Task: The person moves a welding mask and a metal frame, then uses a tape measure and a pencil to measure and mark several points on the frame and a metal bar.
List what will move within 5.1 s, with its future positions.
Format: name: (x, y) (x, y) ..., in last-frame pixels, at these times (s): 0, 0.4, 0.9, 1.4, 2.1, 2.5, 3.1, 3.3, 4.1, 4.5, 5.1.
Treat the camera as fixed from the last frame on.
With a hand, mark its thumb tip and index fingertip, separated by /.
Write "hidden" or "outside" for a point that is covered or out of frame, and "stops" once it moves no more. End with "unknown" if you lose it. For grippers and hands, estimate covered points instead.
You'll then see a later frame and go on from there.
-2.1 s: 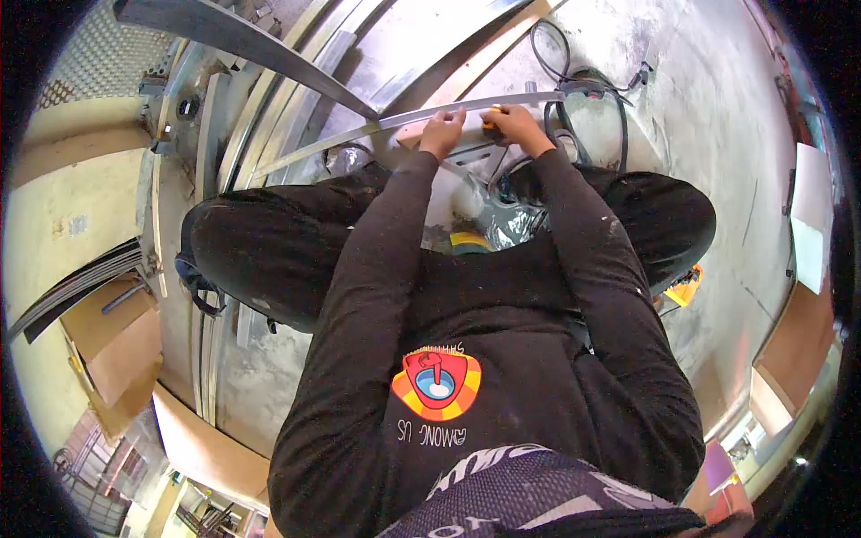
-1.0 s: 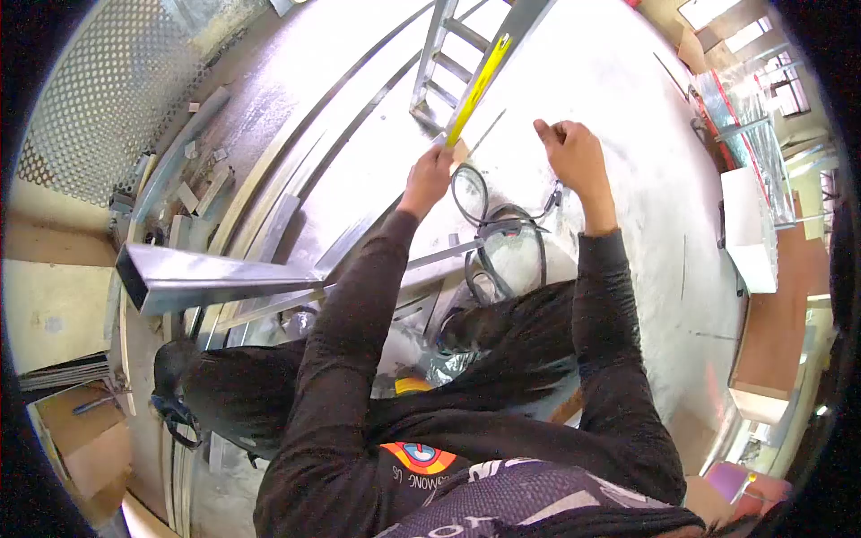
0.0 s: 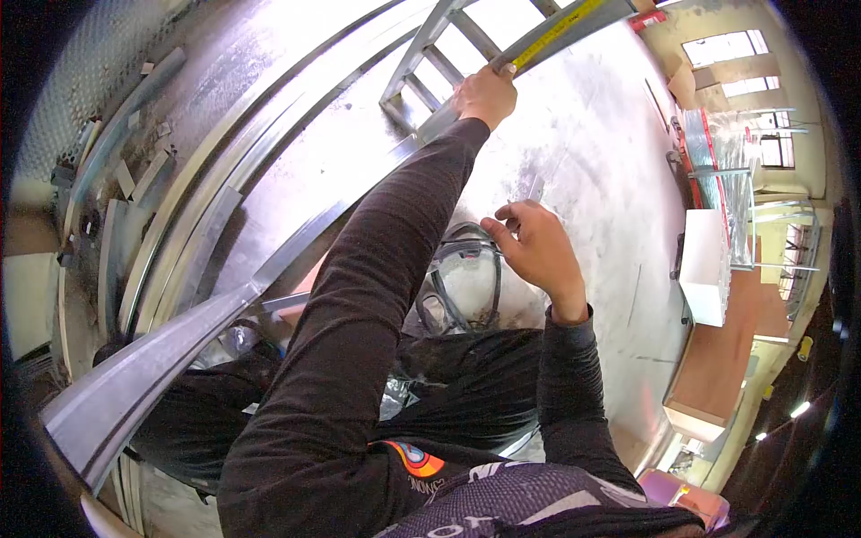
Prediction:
orange tape measure with yellow blade: (538, 47) (538, 45) (538, 46) (537, 49) (364, 181) (259, 254) (158, 358) (163, 343) (223, 317) (214, 307) (185, 340)
yellow pencil: hidden hidden hidden hidden hidden hidden hidden hidden hidden (188, 278) (171, 264)
left hand: (508, 67)/(491, 78) (511, 68)/(493, 76) (510, 67)/(492, 79) (507, 74)/(499, 91) (356, 237)/(363, 233) (293, 292)/(253, 268) unknown
right hand: (489, 222)/(506, 221) (488, 228)/(503, 222) (484, 229)/(501, 225) (485, 223)/(502, 217) (370, 247)/(364, 239) (268, 260)/(262, 261) (198, 309)/(196, 305) (189, 300)/(186, 297) (198, 312)/(194, 298) (190, 307)/(191, 302) (179, 285)/(165, 267)

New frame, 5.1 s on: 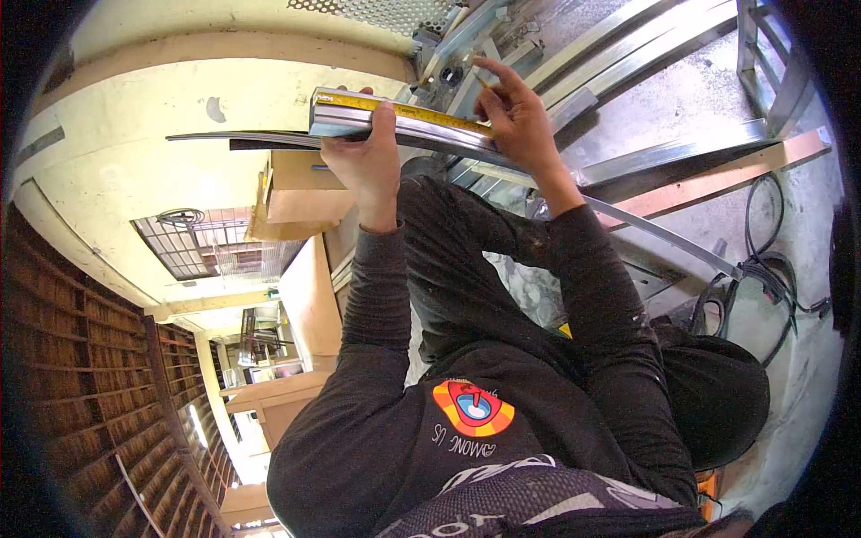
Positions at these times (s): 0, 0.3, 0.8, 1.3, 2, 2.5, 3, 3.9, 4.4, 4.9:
orange tape measure with yellow blade: (464, 125) (527, 140) (526, 140) (415, 113) (500, 146) (498, 150) stops
yellow pencil: (482, 81) (450, 115) hidden hidden hidden hidden hidden hidden hidden hidden
left hand: (387, 104)/(350, 92) (386, 103)/(351, 91) (383, 104)/(345, 89) (381, 103)/(352, 92) (389, 98)/(372, 99) (391, 97)/(369, 96) (390, 96)/(371, 99) (392, 96)/(370, 97) (389, 96)/(367, 97) (383, 99)/(372, 102)
right hand: (481, 95)/(476, 82) (444, 117)/(439, 111) (448, 120)/(436, 115) (447, 121)/(438, 117) (369, 229)/(351, 231) stops

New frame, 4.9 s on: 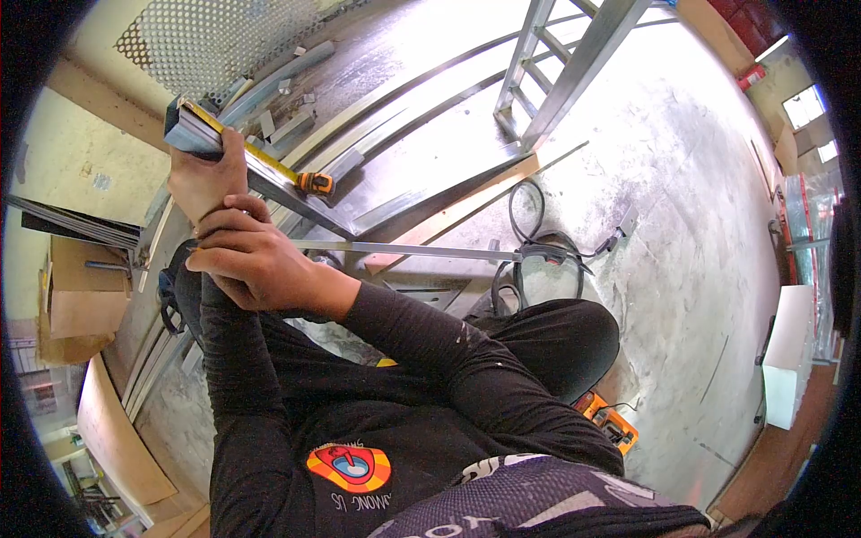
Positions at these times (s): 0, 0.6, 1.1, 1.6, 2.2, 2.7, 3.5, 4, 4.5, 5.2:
orange tape measure with yellow blade: (315, 183) (315, 183) (317, 180) (269, 157) (336, 176) (332, 174) (330, 171) (334, 173) (331, 173) (306, 171)
yellow pencil: hidden hidden hidden (295, 111) (280, 138) (269, 139) (259, 142) (272, 139) (277, 129) (284, 115)
left hand: (224, 127)/(206, 133) (225, 126)/(207, 133) (226, 127)/(206, 135) (232, 125)/(204, 127) (229, 129)/(200, 116) (224, 133)/(187, 117) stops
right hand: (211, 271)/(195, 267) (209, 270)/(196, 266) (209, 255)/(197, 249) (299, 105)/(283, 105) (276, 132)/(265, 130) (260, 137)/(252, 142) (248, 143)/(243, 147) (257, 138)/(250, 143) unknown

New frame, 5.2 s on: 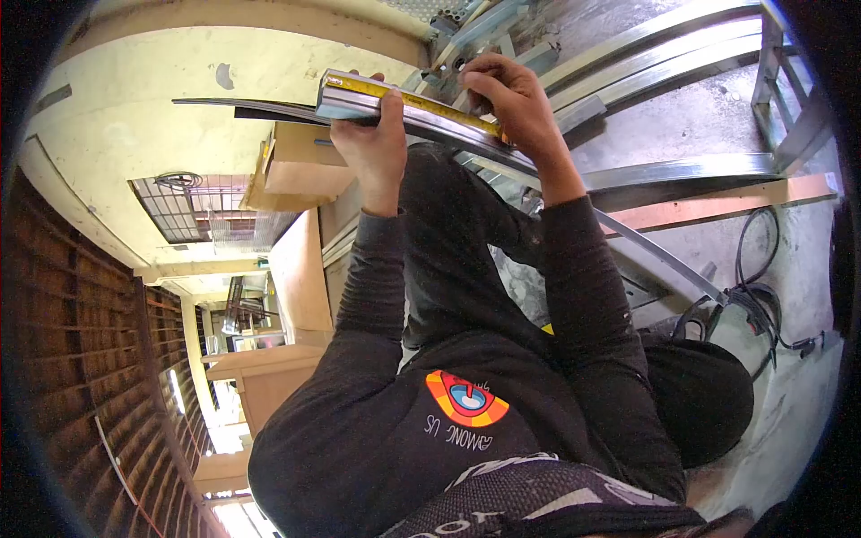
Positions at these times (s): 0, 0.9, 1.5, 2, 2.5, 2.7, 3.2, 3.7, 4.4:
orange tape measure with yellow blade: (492, 132) (478, 126) (475, 129) (501, 141) (514, 131) (544, 96) (800, 111) hidden hidden
left hand: (392, 91)/(359, 76) (396, 86)/(369, 80) (398, 86)/(376, 79) (400, 85)/(381, 85) (387, 157)/(338, 135) (474, 279)/(455, 248) (536, 231)/(564, 193) (554, 280)/(584, 262) (569, 279)/(590, 272)
right hand: (461, 84)/(455, 85) (498, 129)/(506, 131) (501, 133)/(510, 134) (529, 145)/(540, 144) (534, 153)/(542, 154) (543, 151)/(549, 149) (766, 121)/(759, 135) unknown

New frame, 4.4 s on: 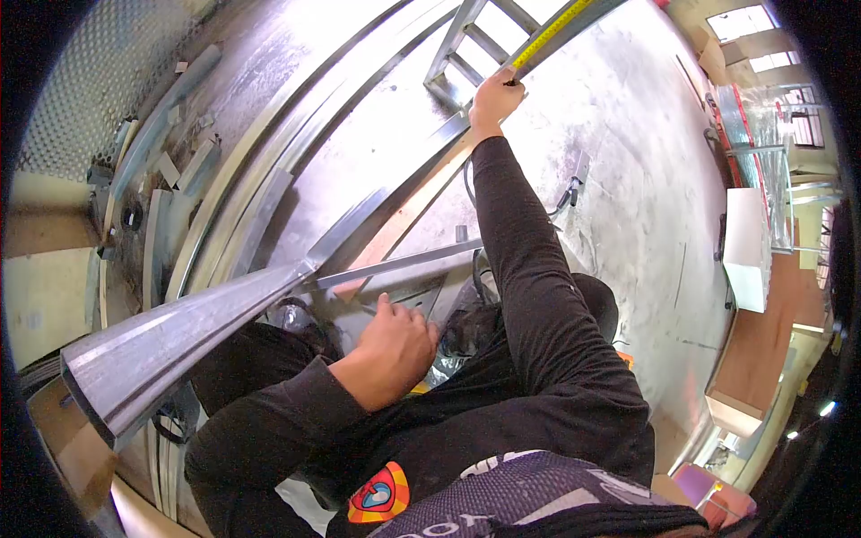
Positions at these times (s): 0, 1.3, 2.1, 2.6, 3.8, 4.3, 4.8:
orange tape measure with yellow blade: (530, 54) (522, 61) (520, 63) (519, 68) (515, 71) (512, 77) (467, 108)
right hand: (513, 66)/(508, 80) (504, 75)/(485, 93) (502, 76)/(485, 95) (502, 82)/(483, 100) (500, 80)/(487, 98) (496, 89)/(484, 104) (453, 121)/(446, 132)

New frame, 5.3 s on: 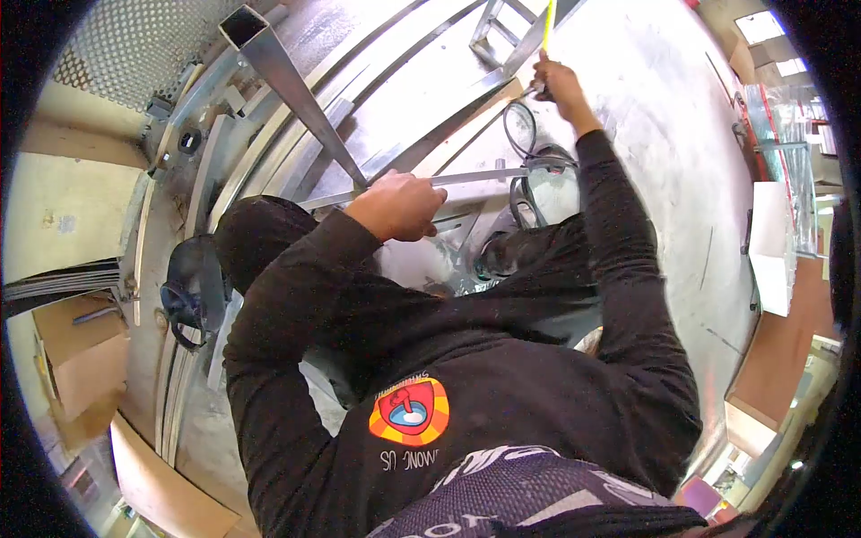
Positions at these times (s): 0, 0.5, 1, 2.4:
orange tape measure with yellow blade: (545, 54) (589, 126) (587, 134) (675, 118)
left hand: (427, 233)/(429, 205) (470, 190)/(474, 165) (483, 167)/(468, 160) (463, 68)/(461, 71)
right hand: (544, 53)/(530, 69) (609, 132)/(621, 134) (597, 134)/(607, 131) (697, 133)/(702, 134)

